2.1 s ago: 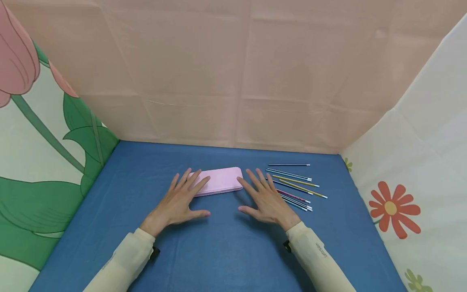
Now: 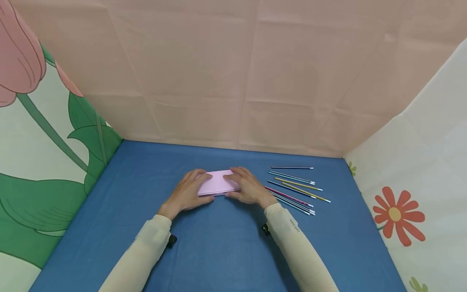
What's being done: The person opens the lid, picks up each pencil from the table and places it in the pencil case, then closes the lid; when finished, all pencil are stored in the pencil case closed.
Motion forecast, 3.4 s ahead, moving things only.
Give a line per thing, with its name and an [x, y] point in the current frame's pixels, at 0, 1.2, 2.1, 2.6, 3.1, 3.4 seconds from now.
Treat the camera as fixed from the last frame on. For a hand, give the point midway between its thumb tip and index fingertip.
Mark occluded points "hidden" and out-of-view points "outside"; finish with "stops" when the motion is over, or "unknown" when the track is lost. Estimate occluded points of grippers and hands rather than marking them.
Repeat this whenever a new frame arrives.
left hand: [210, 187] [210, 186] [210, 186] [210, 185] [197, 187] [195, 187]

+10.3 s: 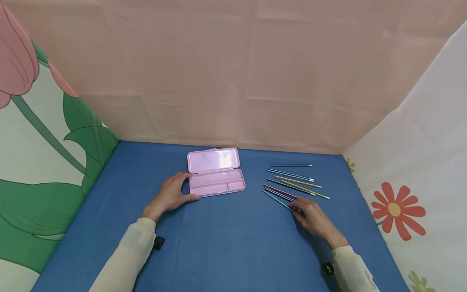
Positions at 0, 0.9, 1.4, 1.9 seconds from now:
teal pencil: [282, 204] [280, 204] [265, 195] [248, 183]
right hand: [288, 211] [284, 208] [271, 197] [252, 186]

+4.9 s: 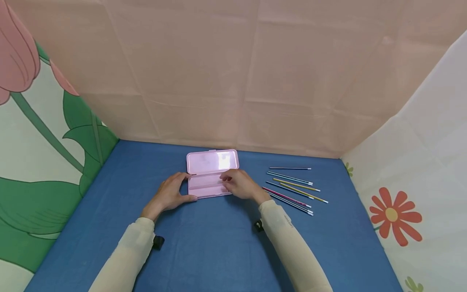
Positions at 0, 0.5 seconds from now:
right hand: [219, 182] [231, 186]

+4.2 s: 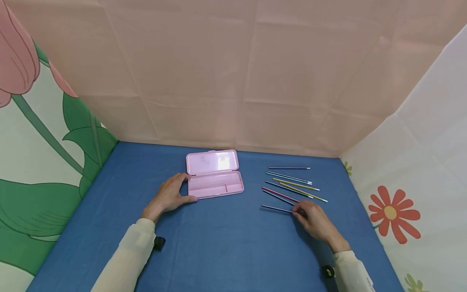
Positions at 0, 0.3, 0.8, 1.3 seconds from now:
dark blue pencil: [285, 210] [277, 203] [255, 191] [239, 185]
right hand: [291, 213] [283, 206] [262, 193] [245, 184]

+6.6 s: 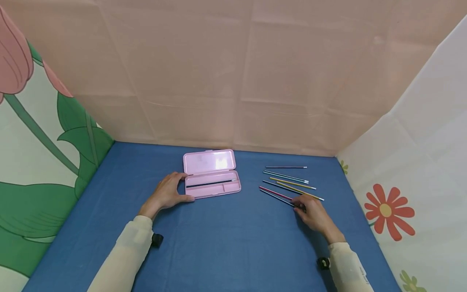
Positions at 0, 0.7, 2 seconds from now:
dark blue pencil: [284, 201] [282, 201] [240, 190]
right hand: [290, 206] [290, 206] [250, 193]

